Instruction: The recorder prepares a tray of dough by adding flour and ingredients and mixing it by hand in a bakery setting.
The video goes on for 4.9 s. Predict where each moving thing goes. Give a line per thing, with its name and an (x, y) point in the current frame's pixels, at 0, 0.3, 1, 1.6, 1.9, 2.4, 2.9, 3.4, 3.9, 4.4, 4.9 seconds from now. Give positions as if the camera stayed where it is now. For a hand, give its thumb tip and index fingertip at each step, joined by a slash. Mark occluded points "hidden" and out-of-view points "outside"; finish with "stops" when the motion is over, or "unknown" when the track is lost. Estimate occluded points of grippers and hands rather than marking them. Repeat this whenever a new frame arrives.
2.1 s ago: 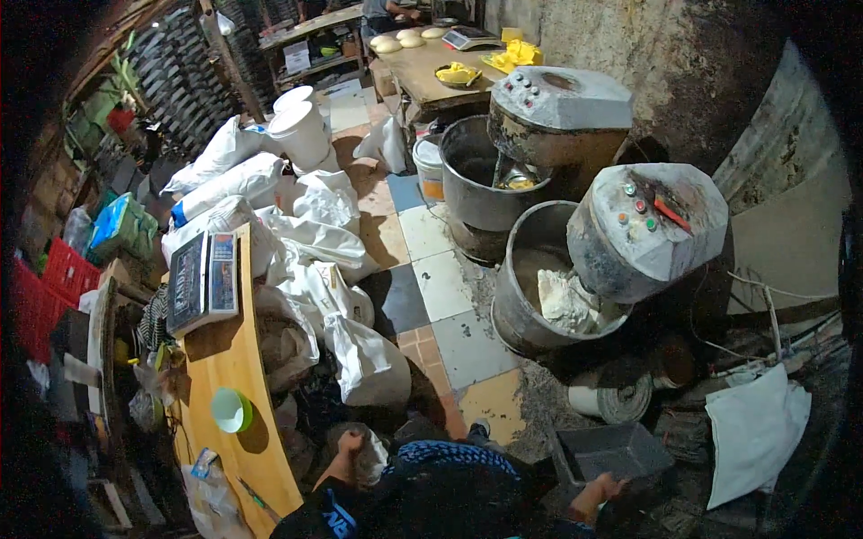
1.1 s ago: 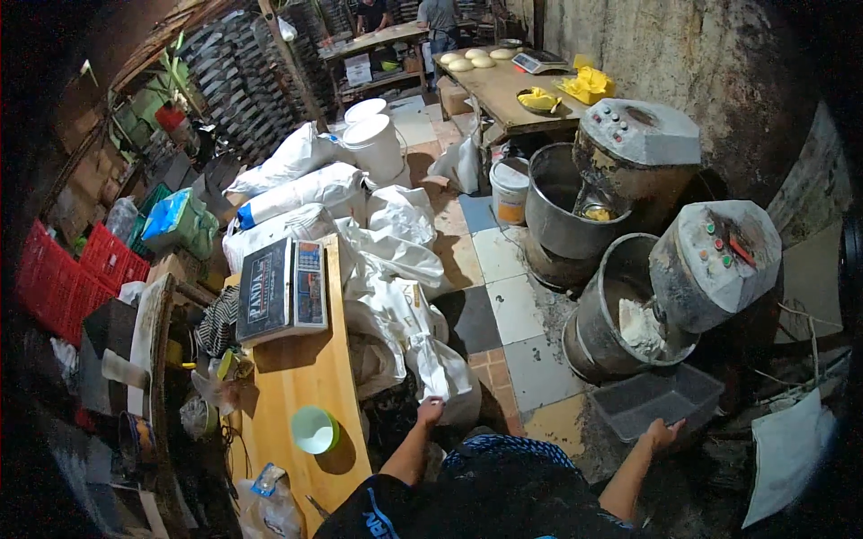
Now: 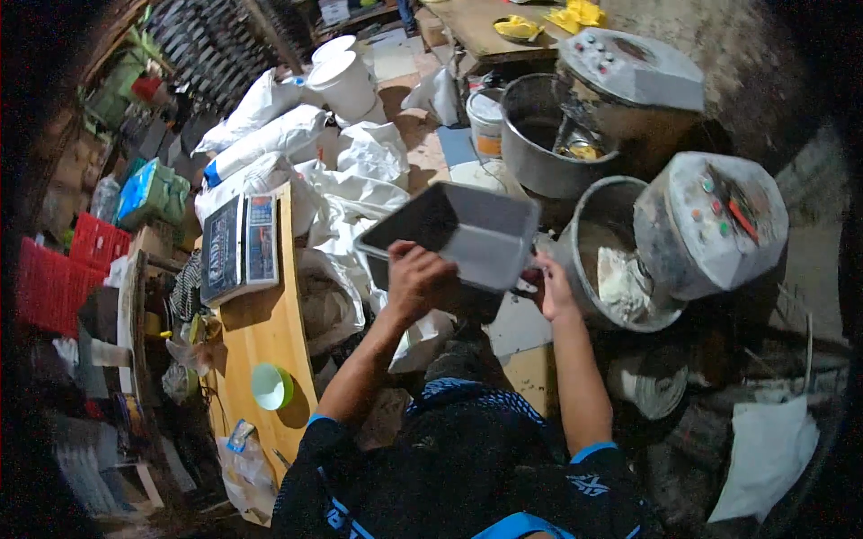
gray plastic tub: (452, 243) (394, 180) (352, 94) (310, 78) (329, 67) (320, 59) (301, 24) (344, 13) (359, 4) outside (508, 41)
left hand: (453, 275)/(454, 268) (359, 190)/(354, 194) (316, 111)/(332, 117) (286, 66)/(292, 72) (305, 63)/(310, 67) (311, 56)/(318, 59) (293, 12)/(288, 17) (348, 9)/(347, 8) (360, 3)/(361, 2) outside (385, 15)/(383, 17)
right hand: (548, 263)/(533, 259) (551, 311)/(553, 322) (533, 142)/(539, 148) (448, 59)/(449, 59) (436, 57)/(437, 57) (436, 41)/(437, 41) (398, 12)/(402, 17) outside/(374, 8) outside outside (519, 29)/(520, 30)

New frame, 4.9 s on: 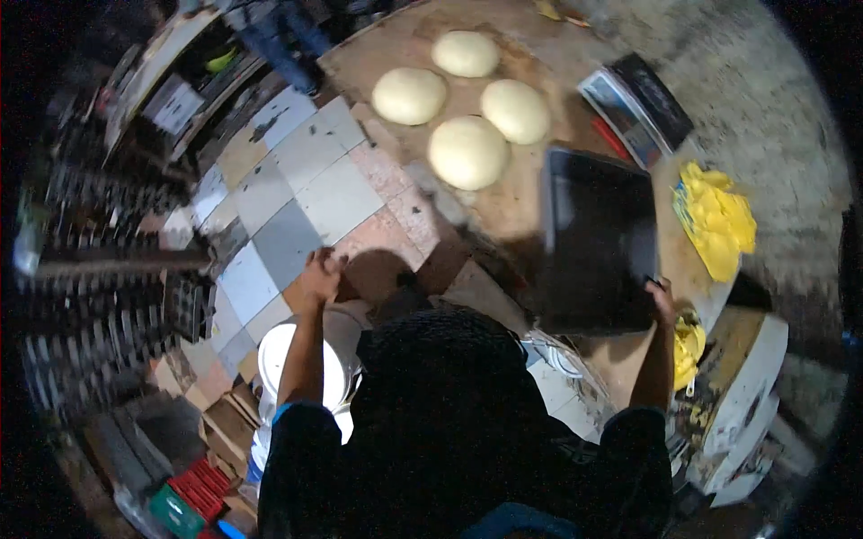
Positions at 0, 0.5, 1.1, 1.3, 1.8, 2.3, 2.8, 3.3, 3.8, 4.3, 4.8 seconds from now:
gray plastic tub: (597, 243) (619, 240) stops
clear plastic bag of white powder: (273, 395) (273, 395) (273, 395) (273, 395) (273, 395) (273, 395) (273, 397) (138, 394) (172, 214) (427, 176) (559, 259)
left hand: (341, 258)/(330, 249) (264, 273)/(260, 275) (246, 303)/(248, 311) (259, 342)/(264, 353) (262, 347)/(267, 355) (279, 411)/(297, 413) (273, 413)/(276, 409) (156, 439)/(161, 441) (152, 274)/(166, 282) (415, 232)/(431, 232) (571, 248)/(575, 236)
right hand: (649, 284)/(647, 279) (507, 97)/(499, 86) (273, 101)/(270, 101) (268, 126)/(276, 130) (203, 194)/(208, 194) (192, 196)/(197, 193) (173, 233)/(178, 230) (170, 380)/(174, 383) (207, 320)/(231, 320) (413, 249)/(457, 276) (548, 263)/(558, 271)

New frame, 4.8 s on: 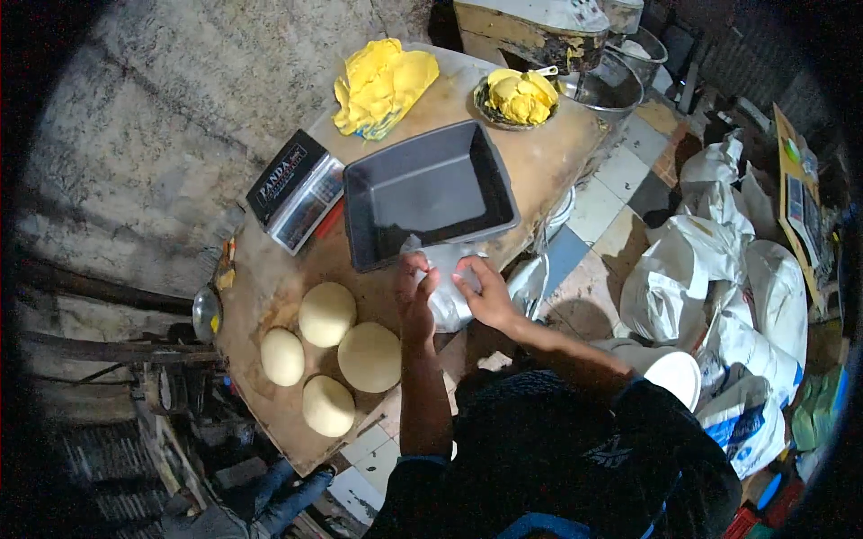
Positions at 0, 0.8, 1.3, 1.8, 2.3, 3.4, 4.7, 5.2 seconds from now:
clear plastic bag of white powder: (445, 286) (447, 255) stops
black and white striped cloth: hidden (825, 259) (825, 259) (825, 259) (825, 259) (815, 234) (837, 248) (836, 217)
left hand: (433, 275)/(422, 268) (477, 157)/(425, 155) (673, 133)/(667, 122) (694, 100)/(692, 92) (692, 85)/(691, 80) (832, 203)/(834, 214) (794, 138)/(795, 147) (784, 148)/(785, 152)
right hand: (455, 281)/(462, 268) (779, 218)/(765, 180) (756, 268)/(749, 263) (779, 251)/(776, 259) (821, 226)/(829, 231) (836, 206)/(839, 219) unknown

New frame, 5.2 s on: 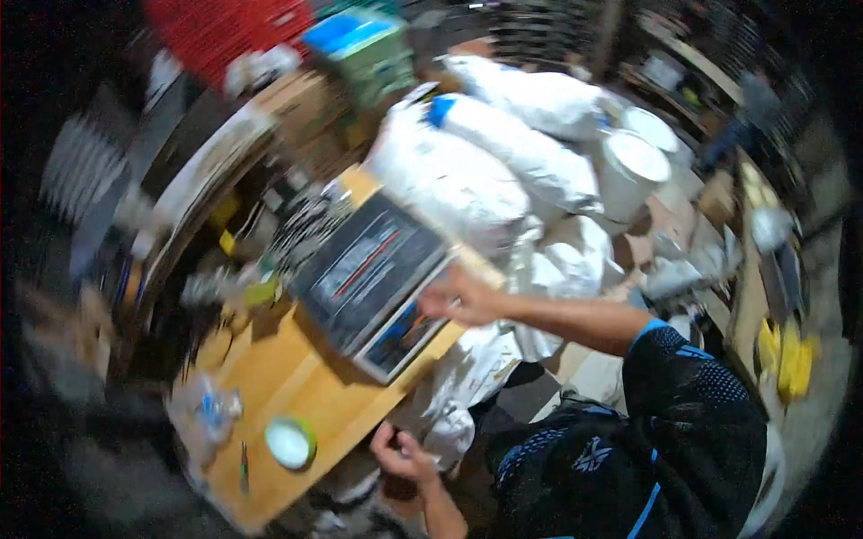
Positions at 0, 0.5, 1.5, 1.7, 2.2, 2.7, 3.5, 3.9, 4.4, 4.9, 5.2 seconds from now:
left hand: (410, 439)/(398, 434) (591, 325)/(584, 307) (692, 187)/(690, 186) (739, 190)/(739, 189) (768, 214)/(769, 219) (764, 215)/(769, 218) (763, 225)/(762, 224) (762, 221)/(761, 223) (758, 217)/(761, 219) (761, 221)/(761, 223) (759, 225)/(755, 224)
right hand: (427, 306)/(427, 307) (720, 312)/(714, 310) (773, 238)/(774, 240) (785, 239)/(788, 242) (773, 230)/(776, 230) (769, 230)/(772, 228) (763, 228)/(763, 232) stops

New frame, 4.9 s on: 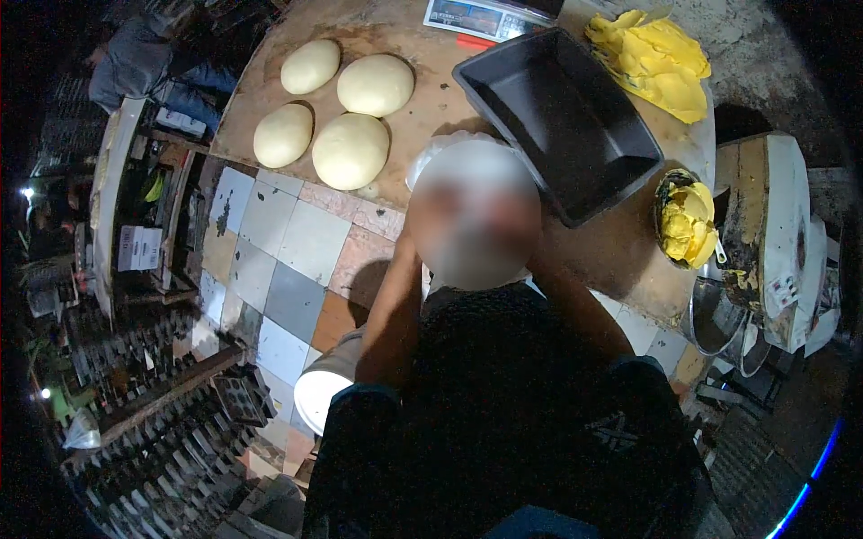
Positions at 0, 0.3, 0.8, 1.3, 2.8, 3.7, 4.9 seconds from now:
left hand: (470, 201)/(469, 193) (473, 202)/(462, 200) (463, 200)/(461, 201) (469, 203)/(472, 192) (480, 203)/(480, 192) (488, 200)/(488, 190) (468, 202)/(469, 191)
right hand: (491, 209)/(494, 207) (492, 210)/(495, 204) (487, 210)/(490, 202) (487, 205)/(489, 195) (499, 193)/(506, 208) stops

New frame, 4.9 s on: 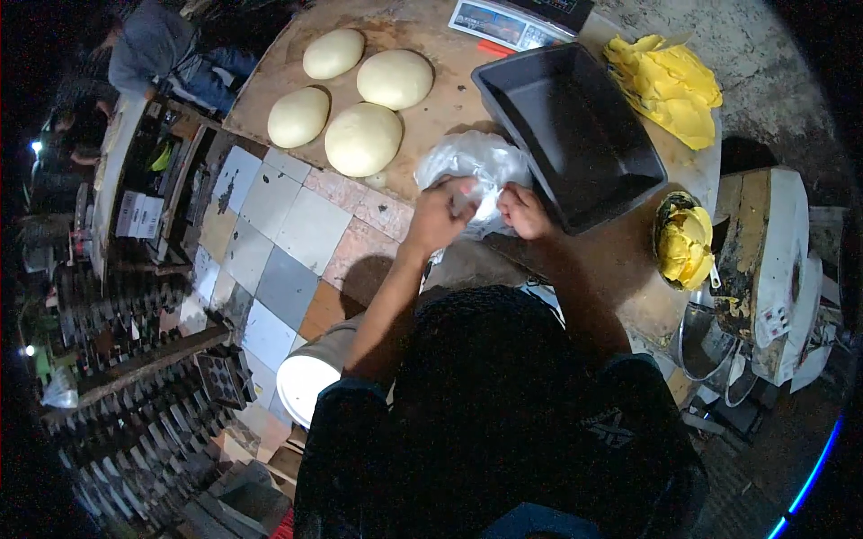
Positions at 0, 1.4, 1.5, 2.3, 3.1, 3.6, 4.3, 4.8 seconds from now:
left hand: (471, 200)/(474, 190) (473, 194)/(471, 187) (473, 193)/(471, 187) (477, 194)/(473, 191) (448, 179)/(446, 167) (432, 172)/(422, 150) (436, 163)/(433, 157) (456, 189)/(462, 164)
right hand: (501, 194)/(500, 199) (499, 184)/(495, 185) (499, 185)/(494, 185) (500, 184)/(498, 184) (509, 192)/(514, 182) (537, 168)/(547, 164) (497, 193)/(510, 157) (472, 178)/(481, 164)

